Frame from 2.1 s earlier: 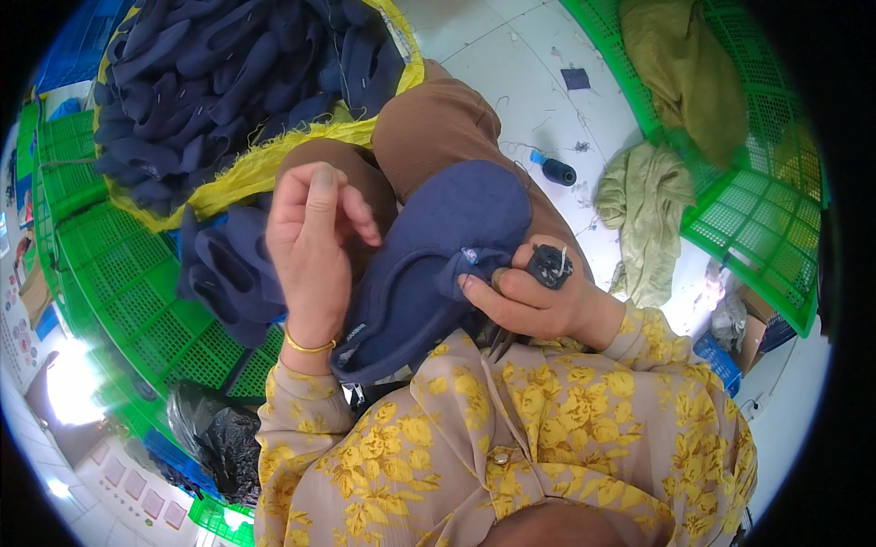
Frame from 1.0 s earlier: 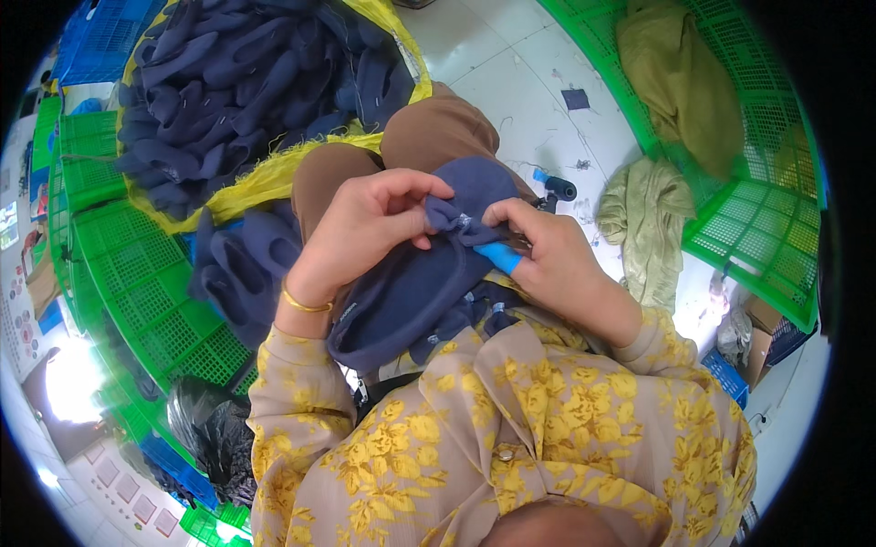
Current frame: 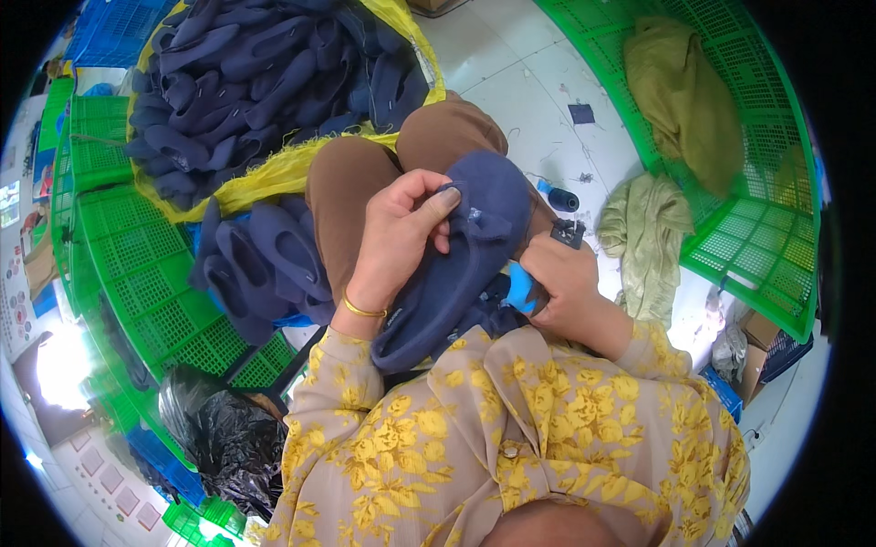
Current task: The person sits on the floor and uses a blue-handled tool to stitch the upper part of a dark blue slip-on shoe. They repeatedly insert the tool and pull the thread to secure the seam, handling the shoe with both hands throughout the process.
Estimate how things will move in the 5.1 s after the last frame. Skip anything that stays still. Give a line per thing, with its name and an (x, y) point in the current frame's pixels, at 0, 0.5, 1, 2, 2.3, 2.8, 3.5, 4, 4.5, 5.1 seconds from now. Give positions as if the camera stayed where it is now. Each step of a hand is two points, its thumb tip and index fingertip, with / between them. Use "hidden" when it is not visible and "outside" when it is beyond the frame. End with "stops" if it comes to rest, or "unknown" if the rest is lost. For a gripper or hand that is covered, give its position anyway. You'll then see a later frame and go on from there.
dark blue slip-on shoe: (452, 263) (447, 262) (456, 258) (471, 263) (468, 257) (461, 257) (460, 258) (459, 258) stops
black thread snips: (557, 256) (537, 254) (534, 263) (570, 249) (606, 212) (554, 219) (550, 219) (542, 223) stops
left hand: (452, 191)/(457, 190) (459, 196)/(445, 199) (465, 199)/(465, 190) (491, 220)/(483, 205) (470, 207)/(465, 202) (469, 207)/(467, 199) (473, 207)/(470, 200) (470, 206)/(469, 200) (471, 206)/(475, 201) (464, 204)/(472, 203)
right hand: (513, 282)/(528, 277) (508, 279)/(514, 269) (495, 298)/(510, 286) (534, 261)/(534, 262) (590, 212)/(583, 201) (521, 241)/(510, 232) (523, 246)/(512, 234) (527, 249)/(501, 225) (515, 241)/(497, 222) (518, 247)/(502, 219)

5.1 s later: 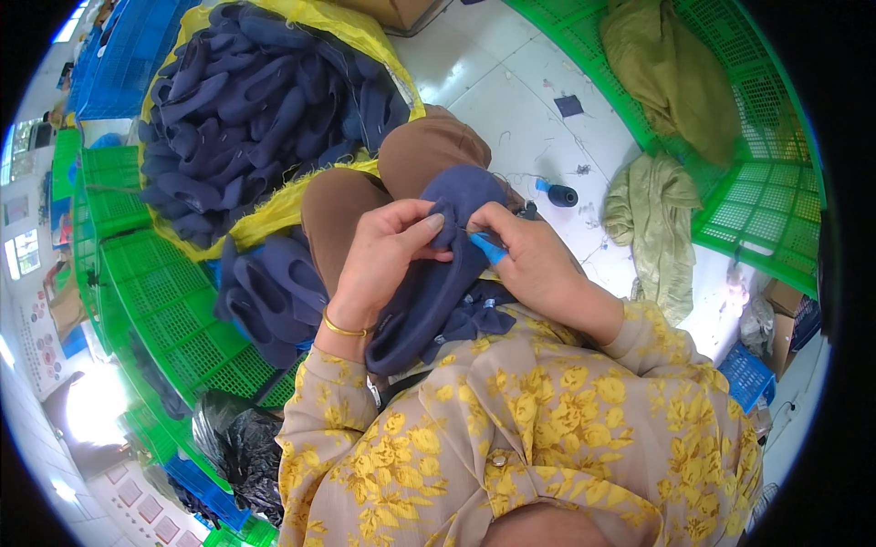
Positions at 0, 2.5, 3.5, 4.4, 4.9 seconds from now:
dark blue slip-on shoe: (438, 271) (469, 246) (449, 255) (448, 245) (454, 241)
black thread snips: (517, 226) hidden (550, 159) (677, 168) (800, 237)
dark blue bow with a silver centre: (449, 226) (464, 217) (450, 220) (446, 206) (449, 203)
left hand: (440, 217)/(449, 214) (466, 242)/(457, 239) (437, 242)/(439, 240) (447, 212)/(416, 227) (453, 208)/(427, 213)

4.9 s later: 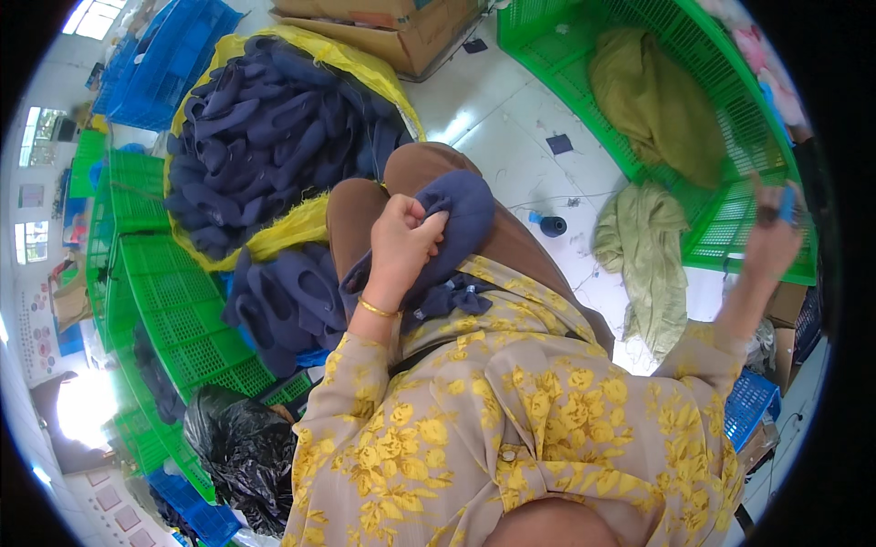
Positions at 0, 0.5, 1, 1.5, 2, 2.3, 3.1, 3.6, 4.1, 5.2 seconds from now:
dark blue slip-on shoe: (445, 243) (413, 227) (417, 232) (413, 240) (426, 226) (431, 221) (455, 240) (448, 242) (444, 247) (179, 273)
black thread snips: (771, 213) (666, 212) (496, 224) (506, 222) (620, 185) (671, 195) (724, 196) (574, 202) (493, 220) (585, 176)
dark blue bow with a silver centre: (441, 211) (440, 214) (442, 220) (441, 219) (444, 216) (451, 217) (461, 213) (454, 216) (455, 218) hidden
left hand: (444, 215)/(423, 219) (470, 242)/(459, 253) (436, 259)/(440, 263) (455, 262)/(457, 262) (454, 242)/(451, 238) (451, 238)/(447, 235) (456, 231)/(462, 225) (446, 221)/(442, 220) (447, 227)/(444, 227) (183, 317)/(181, 312)

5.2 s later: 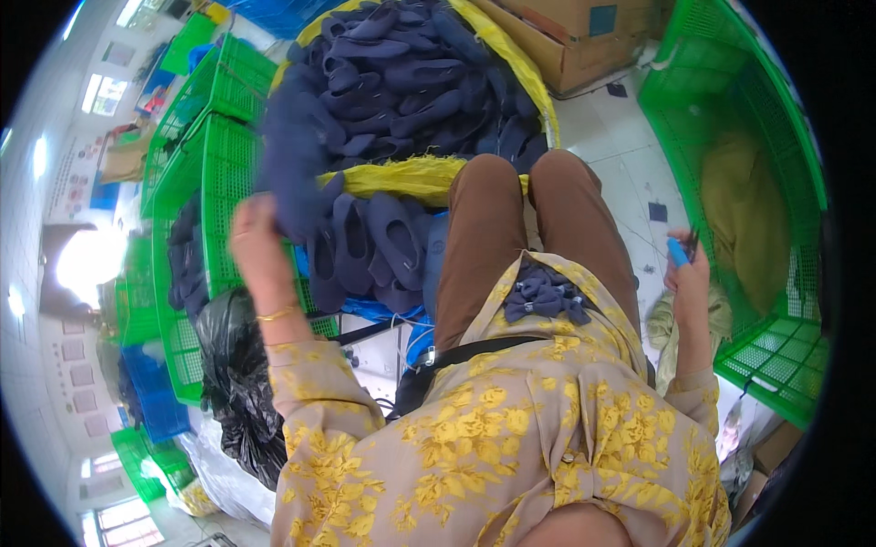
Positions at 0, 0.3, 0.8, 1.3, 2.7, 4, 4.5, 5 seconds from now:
dark blue slip-on shoe: (396, 241) (396, 241) (392, 231) (389, 197) (547, 220) stops
black thread snips: (688, 249) (724, 263) (779, 335) (701, 280) (695, 289) (610, 269) (622, 277) (618, 298)
dark blue bow with a silver centre: hidden hidden hidden hidden hidden (540, 307) (549, 285) (545, 306)
left hand: (275, 206)/(273, 200) (328, 220)/(330, 219) (415, 258)/(404, 256) (397, 235)/(395, 234) (484, 248)/(499, 236) (532, 312)/(532, 315) (538, 288)/(546, 271) (535, 310)/(540, 294)
right hand: (673, 246)/(671, 233) (736, 248)/(734, 252) (789, 324)/(789, 322) (693, 274)/(698, 269) (684, 277)/(687, 273) (565, 309)/(563, 278) (580, 307)/(579, 287) (591, 324)/(578, 304)

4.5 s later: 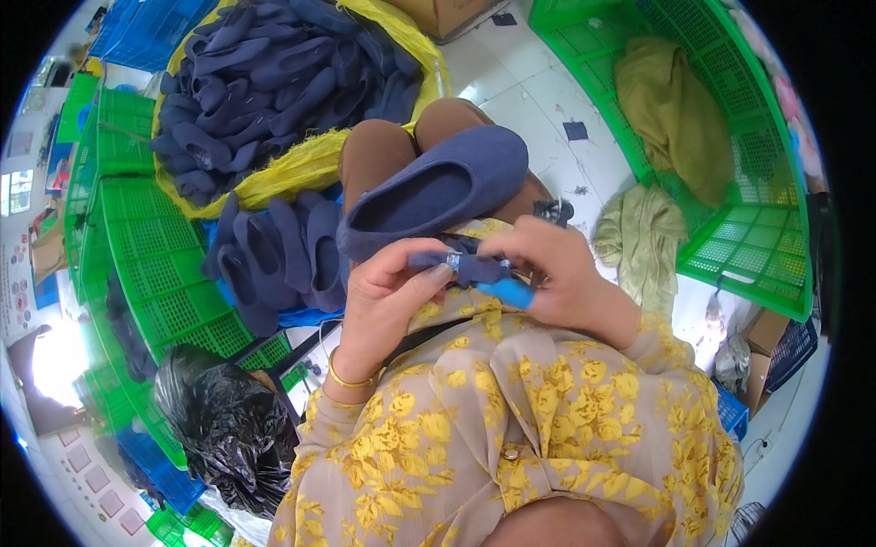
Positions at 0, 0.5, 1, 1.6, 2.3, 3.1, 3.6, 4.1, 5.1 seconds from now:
black thread snips: (541, 230) (542, 254) (545, 267) (537, 284) (524, 263) (524, 262) (525, 261) (543, 238) (803, 246)
dark blue bow with a silver centre: (453, 263) (455, 287) (464, 302) (468, 311) (472, 307) (475, 306) (479, 305) (474, 292) (487, 273)
sewing needle with thread: hidden (475, 284) (480, 298) (477, 307) hidden hidden (483, 300) (487, 284) hidden
left hand: (442, 270)/(447, 247) (447, 294)/(447, 274) (447, 308)/(454, 298) (453, 309)/(463, 302) (465, 306)/(469, 293) (468, 307)/(473, 292) (469, 305)/(471, 289) (471, 292)/(474, 281) (476, 270)/(477, 270)
right hand: (498, 276)/(489, 256) (519, 291)/(494, 276) (522, 308)/(492, 290) (538, 314)/(495, 304) (529, 307)/(484, 300) (511, 306)/(489, 300) (498, 303)/(493, 294) (505, 293)/(497, 275) (813, 225)/(813, 233)

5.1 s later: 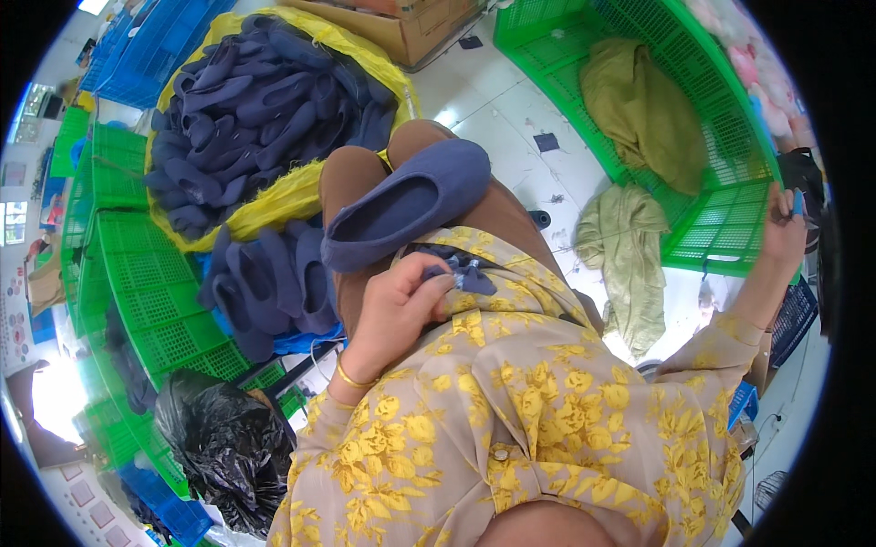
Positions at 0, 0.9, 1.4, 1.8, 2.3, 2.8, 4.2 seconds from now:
dark blue slip-on shoe: (407, 202) (405, 199) (400, 223) (399, 219) (403, 210) (405, 207) (415, 208)
black thread snips: (783, 212) (512, 189) (488, 207) (490, 200) (487, 200) (489, 205) (493, 219)
dark blue bow with a silver centre: (457, 279) (468, 188) (447, 211) (451, 209) (453, 207) (454, 208) (437, 222)
left hand: (447, 277)/(448, 278) (439, 219)/(428, 198) (425, 228)/(429, 222) (433, 219)/(438, 221) (435, 217)/(445, 217) (450, 204)/(450, 215) (433, 222)/(440, 208)
right hand: (791, 188)/(791, 197) (478, 193)/(473, 193) (459, 216)/(455, 216) (463, 212)/(461, 215) (467, 211)/(463, 211) (467, 217)/(470, 217) (478, 243)/(457, 223)

